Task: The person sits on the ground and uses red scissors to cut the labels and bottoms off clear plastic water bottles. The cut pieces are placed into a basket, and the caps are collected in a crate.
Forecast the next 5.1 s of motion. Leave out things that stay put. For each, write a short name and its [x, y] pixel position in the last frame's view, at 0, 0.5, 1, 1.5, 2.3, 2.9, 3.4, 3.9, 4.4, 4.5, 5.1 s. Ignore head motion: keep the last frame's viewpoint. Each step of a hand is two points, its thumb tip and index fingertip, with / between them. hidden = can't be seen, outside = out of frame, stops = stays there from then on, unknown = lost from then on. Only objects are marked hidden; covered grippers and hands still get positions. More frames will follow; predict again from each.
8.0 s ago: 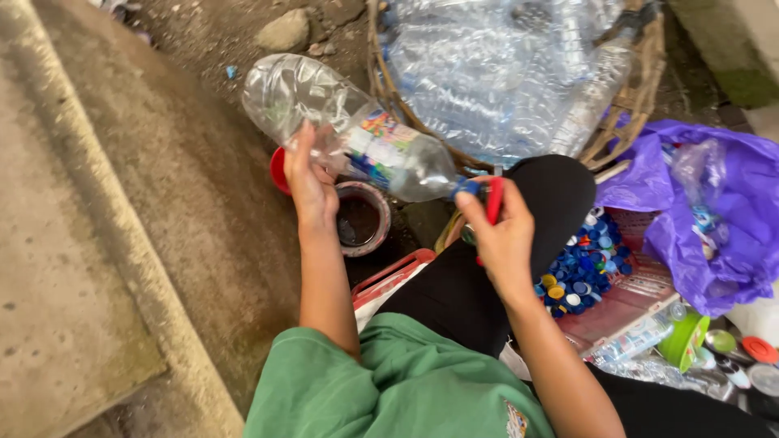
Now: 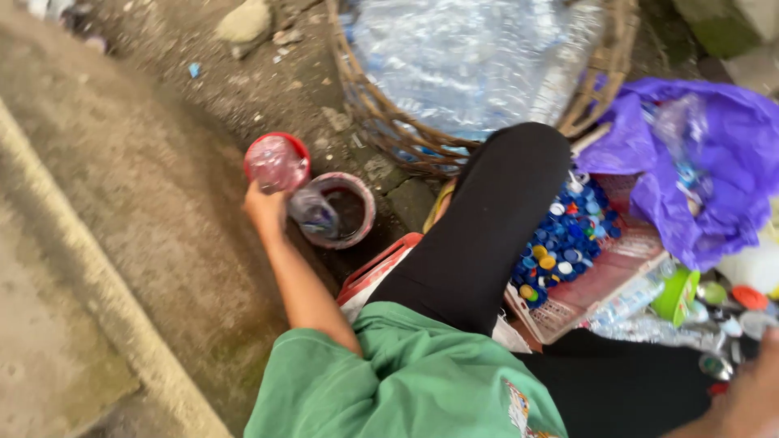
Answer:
large clear plastic bottle: [290, 185] [522, 37] [664, 217] [689, 257] [638, 275] [614, 246] [617, 234] [610, 223] [611, 233] [620, 233] [620, 243]
red-handled cutter: hidden outside [751, 345] [757, 331] [705, 315] [682, 270] [670, 255] [640, 257] [671, 282] [691, 273] [655, 272]
blue bottle cap: hidden [778, 329] [735, 317] hidden hidden hidden hidden hidden hidden hidden hidden
colorful bottle label: [307, 207] [559, 66] [697, 240] [723, 273] [661, 265] [643, 228] [639, 219] [632, 208] [637, 209] [649, 209] [650, 219]
left hand: [289, 194]/[273, 181] [484, 48]/[466, 29] [628, 200]/[611, 195] [642, 239]/[630, 258] [645, 300]/[636, 265] [640, 253]/[597, 221] [633, 235]/[594, 211] [627, 226]/[588, 204] [625, 214]/[593, 210] [632, 218]/[603, 212] [633, 217]/[603, 219]
right hand: outside/[760, 345] [768, 333]/outside [740, 329]/[748, 322] [767, 311]/[759, 308] [709, 286]/[693, 297] [672, 271]/[697, 256] [665, 256]/[681, 240] [622, 269]/[646, 254] [654, 283]/[680, 269] [682, 274]/[696, 257] [654, 276]/[674, 257]

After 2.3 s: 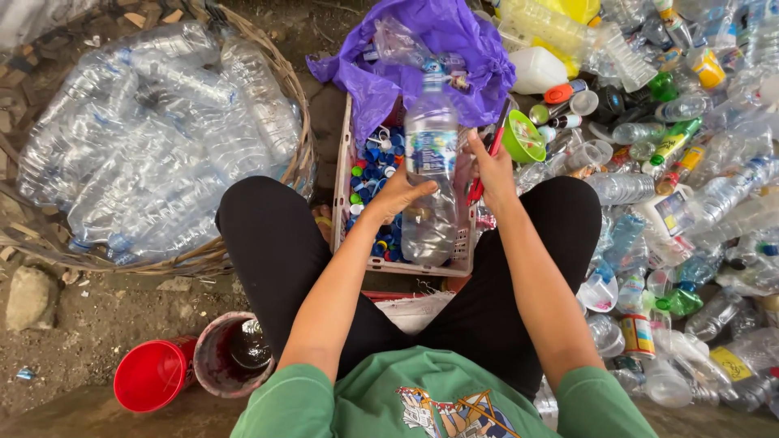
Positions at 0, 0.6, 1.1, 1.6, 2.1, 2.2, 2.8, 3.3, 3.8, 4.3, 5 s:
large clear plastic bottle: [431, 170] [398, 167] [390, 157] [380, 153] [386, 161] [389, 156] [395, 164] [416, 179] [420, 178] [428, 190] [396, 172]
red-handled cutter: [492, 152] [434, 151] [418, 149] [408, 165] [438, 166] [434, 154] [430, 163] [446, 161] [486, 147] [494, 135] [474, 9]
colorful bottle label: [431, 152] [395, 138] [386, 135] [377, 131] [378, 130] [382, 124] [389, 130] [416, 145] [443, 137] [466, 111] [448, 37]
left hand: [446, 187]/[427, 160] [410, 159]/[374, 158] [394, 151]/[364, 154] [386, 148]/[356, 152] [373, 144]/[362, 154] [377, 143]/[367, 150] [374, 144]/[373, 154] [405, 156]/[397, 166] [406, 152]/[404, 160] [404, 162]/[430, 180] [400, 163]/[373, 166]
right hand: [472, 133]/[477, 146] [429, 159]/[433, 132] [414, 154]/[415, 129] [407, 186]/[411, 159] [428, 179]/[434, 151] [427, 162]/[427, 138] [432, 167]/[429, 141] [418, 167]/[436, 151] [468, 141]/[474, 144] [498, 109]/[497, 113] outside

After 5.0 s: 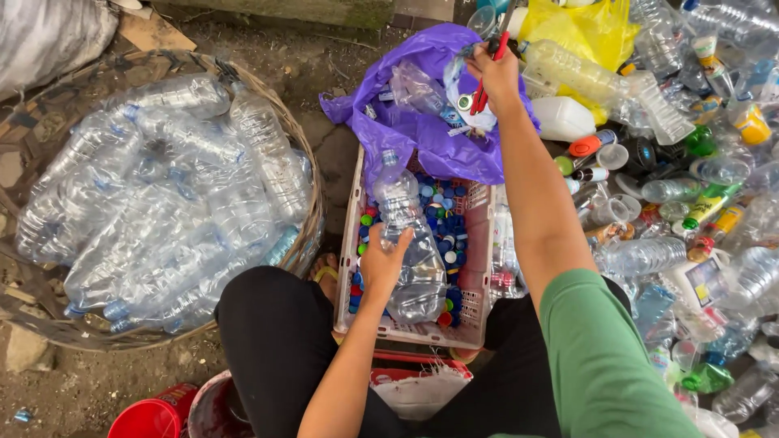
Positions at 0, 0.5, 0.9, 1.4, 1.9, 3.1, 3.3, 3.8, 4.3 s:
large clear plastic bottle: [407, 237] [407, 243] [410, 246] [429, 259] [431, 276] [429, 297] [437, 302] [427, 301] [429, 300]
red-handled cutter: [494, 61] [474, 105] [491, 159] [478, 237] [467, 236] [465, 210] [469, 209] [449, 209] [458, 210]
colorful bottle label: [465, 91] [433, 118] [433, 118] hidden hidden hidden hidden hidden hidden
left hand: [411, 232]/[382, 226] [415, 236]/[382, 231] [426, 243]/[388, 227] [445, 264]/[410, 237] [442, 274]/[412, 251] [432, 280]/[438, 249] [445, 297]/[448, 257] [437, 290]/[441, 255] [438, 293]/[441, 256]
right hand: [476, 52]/[480, 47] [464, 116]/[470, 107] [472, 150]/[481, 151] [479, 219]/[466, 230] [445, 230]/[455, 224] [458, 227]/[459, 212] [461, 227]/[468, 216] [445, 239]/[448, 222] [448, 232]/[454, 214]

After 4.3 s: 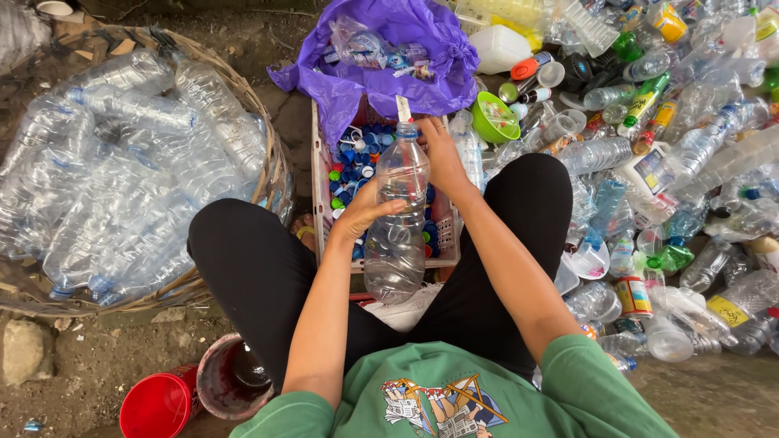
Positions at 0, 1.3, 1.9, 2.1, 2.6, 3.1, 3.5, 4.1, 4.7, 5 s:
large clear plastic bottle: [399, 217] [398, 217] [385, 203] [384, 198] [378, 207] [366, 216] [368, 217] [368, 215] [367, 216] [373, 211]
red-handled cutter: [409, 124] [412, 123] [440, 126] [425, 134] [418, 137] [399, 153] [398, 158] [398, 157] [401, 154] [413, 139]
left hand: [406, 206]/[405, 176] [405, 206]/[405, 176] [403, 195]/[394, 168] [426, 193]/[387, 159] [400, 177]/[372, 159] [386, 177]/[354, 177] [385, 176]/[353, 177] [384, 177]/[352, 177] [384, 179]/[354, 175] [392, 177]/[365, 167]
right hand: [404, 147]/[406, 129] [412, 144]/[409, 130] [429, 121]/[433, 115] [399, 141]/[415, 124] [403, 143]/[409, 129] [396, 160]/[403, 155] [391, 165]/[402, 153] [392, 165]/[403, 152] [395, 160]/[410, 150] [406, 144]/[424, 132]

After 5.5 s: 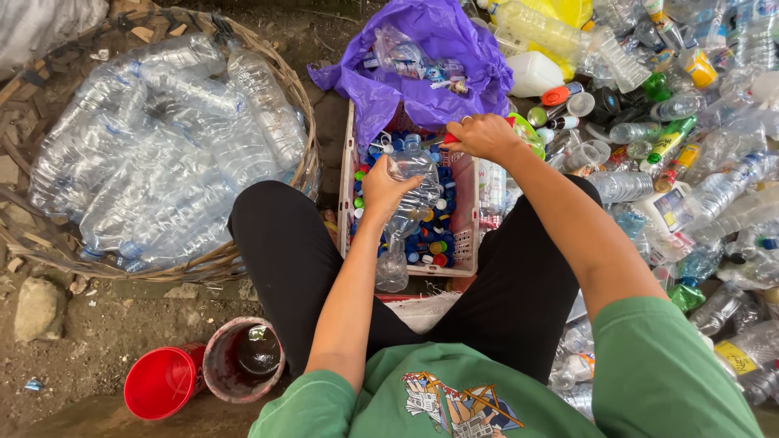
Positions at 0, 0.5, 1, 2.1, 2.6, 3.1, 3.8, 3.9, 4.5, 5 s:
large clear plastic bottle: [403, 209] [407, 203] [404, 203] [404, 210] [406, 205] [406, 204] [406, 201] [406, 201] [396, 192] [400, 192]
red-handled cutter: [452, 139] [458, 137] [455, 147] [457, 148] [455, 154] [455, 154] [451, 153] stops
right hand: [451, 140]/[464, 129] [450, 141]/[472, 132] [443, 153]/[464, 143] [448, 149]/[469, 141] [447, 156]/[465, 155] [446, 156]/[463, 158] [445, 155]/[463, 156] [445, 155]/[463, 156] [445, 153]/[465, 152] [444, 155]/[465, 142]

